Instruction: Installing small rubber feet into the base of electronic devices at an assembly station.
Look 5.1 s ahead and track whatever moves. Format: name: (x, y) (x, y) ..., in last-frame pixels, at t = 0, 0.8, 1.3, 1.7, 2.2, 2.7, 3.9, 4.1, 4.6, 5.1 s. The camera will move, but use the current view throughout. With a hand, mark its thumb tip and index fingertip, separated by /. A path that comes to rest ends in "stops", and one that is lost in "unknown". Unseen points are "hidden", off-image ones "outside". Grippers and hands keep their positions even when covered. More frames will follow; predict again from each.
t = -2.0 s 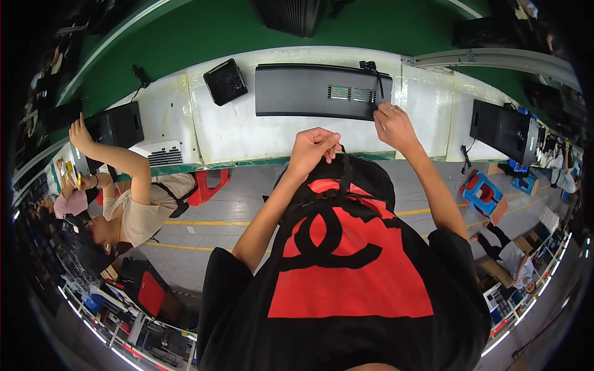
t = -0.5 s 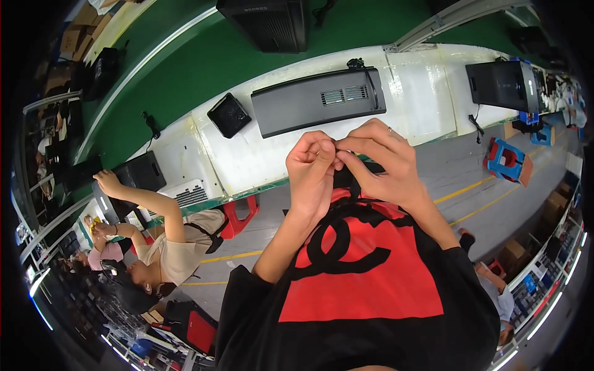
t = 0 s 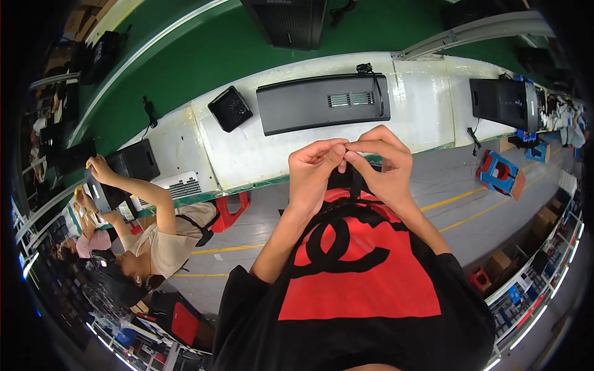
black electronic device with power cord: (323, 103) (323, 103) (323, 103) (323, 103) (323, 103) (326, 106) (346, 125) stops
left hand: (338, 147)/(346, 142) (319, 141)/(323, 145) (298, 151)/(303, 155) (281, 154)/(289, 160) (244, 116)/(257, 126) (246, 132)/(254, 123) (349, 157)/(359, 136) (350, 159)/(356, 142) (367, 159)/(363, 136) (369, 152)/(368, 137)
right hand: (350, 156)/(351, 146) (339, 132)/(340, 130) (333, 124)/(334, 121) (334, 117)/(333, 112) (389, 135)/(391, 136) (400, 115)/(386, 115) (390, 157)/(390, 146) (375, 162)/(381, 150) (381, 160)/(383, 150) (385, 150)/(389, 146)

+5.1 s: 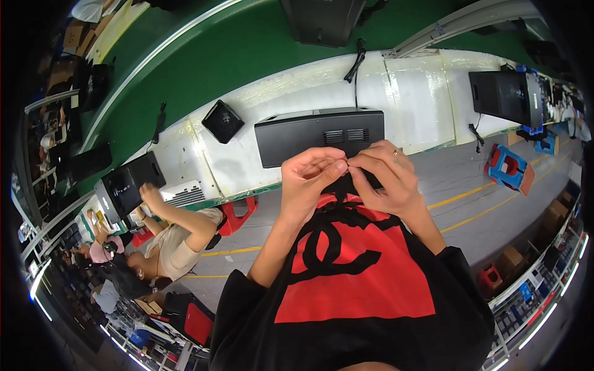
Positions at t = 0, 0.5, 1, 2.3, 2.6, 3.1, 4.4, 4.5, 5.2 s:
black electronic device with power cord: (319, 136) (320, 136) (320, 136) (322, 142) (331, 141) (328, 145) (308, 140) stops
left hand: (342, 164)/(342, 149) (326, 168)/(325, 137) (318, 162)/(315, 114) (322, 168)/(314, 122) (309, 137)/(297, 111) (237, 124)/(234, 117) (314, 169)/(310, 140) (316, 169)/(312, 141) (311, 160)/(312, 154)
right hand: (359, 161)/(360, 158) (381, 121)/(384, 119) (384, 118)/(384, 116) (381, 111)/(380, 105) (389, 113)/(387, 106) (386, 117)/(384, 109) (333, 165)/(328, 161) (334, 163)/(329, 161) (321, 160)/(318, 153)

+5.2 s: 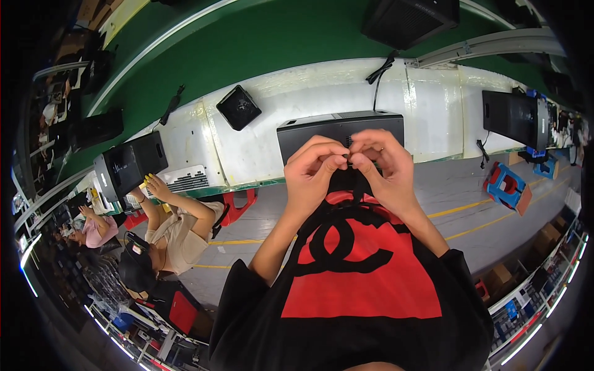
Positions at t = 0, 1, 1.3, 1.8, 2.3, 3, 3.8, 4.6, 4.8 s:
black electronic device with power cord: (341, 137) (340, 140) (340, 140) (340, 140) (341, 140) (327, 143) outside outside outside
left hand: (343, 156)/(344, 150) (335, 160)/(330, 135) stops
right hand: (355, 156)/(354, 150) (345, 129)/(348, 124) (351, 128)/(347, 119) (346, 131)/(346, 119) (345, 123)/(341, 116) (378, 100)/(369, 109) outside outside (399, 52)/(386, 45)

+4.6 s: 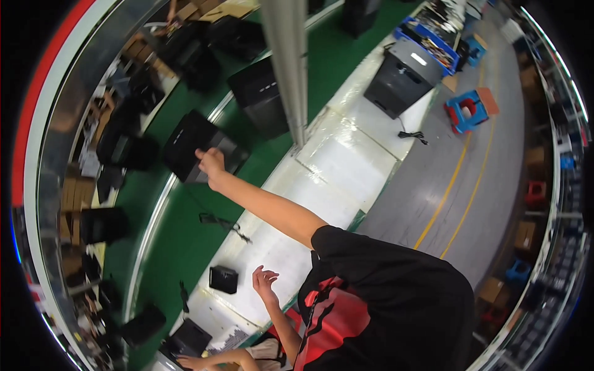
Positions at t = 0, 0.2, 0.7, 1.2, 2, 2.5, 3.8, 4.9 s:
black electronic device with power cord: (403, 79) (403, 79) (399, 75) (397, 83) (304, 194) (293, 229) (290, 236) (280, 260)
left hand: (261, 271)/(263, 266) (266, 269)/(270, 265) (276, 250)/(280, 248) (278, 269)/(280, 264) (292, 236)/(261, 228) (275, 271)/(261, 261) (274, 271)/(263, 264) (235, 274)/(228, 272)
right hand: (198, 151)/(203, 154) (248, 201)/(240, 201) (409, 66)/(399, 67) (405, 87)/(400, 85) (292, 245)/(294, 238) (286, 286)/(283, 274) (278, 179)/(275, 174) (342, 200)/(342, 197)

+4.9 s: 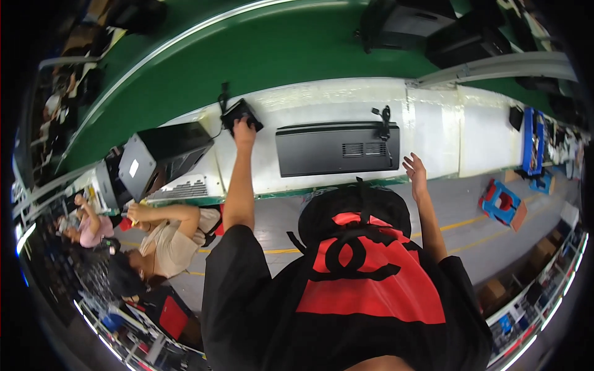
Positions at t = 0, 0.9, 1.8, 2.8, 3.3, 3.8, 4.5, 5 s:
small black rubber feet: hidden hidden (347, 183) (346, 171) (338, 168) stops
left hand: (252, 124)/(247, 117) (241, 116)/(240, 115) (341, 188)/(340, 176) (342, 176)/(344, 168) (333, 171)/(333, 166) stops
right hand: (415, 156)/(411, 153) (424, 193)/(424, 186) (358, 194)/(364, 185) (410, 179)/(410, 178) (399, 169)/(400, 165) (397, 165)/(398, 162) (396, 166)/(398, 165) (395, 168)/(397, 167)

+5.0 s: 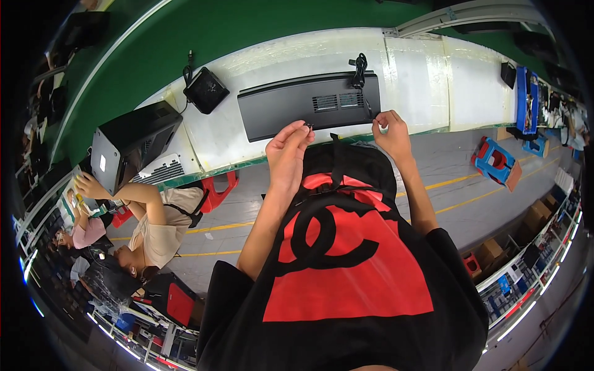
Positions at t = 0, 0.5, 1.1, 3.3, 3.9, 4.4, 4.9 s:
small black rubber feet: (307, 125) (308, 125) (329, 136) (312, 134) (309, 135) (325, 145) (319, 156)
right hand: (377, 121)/(379, 120) (378, 119)/(381, 116) (378, 118)/(384, 115) (372, 123)/(368, 119) (367, 121)/(384, 113) (369, 116)/(384, 110) (330, 161)/(325, 157)

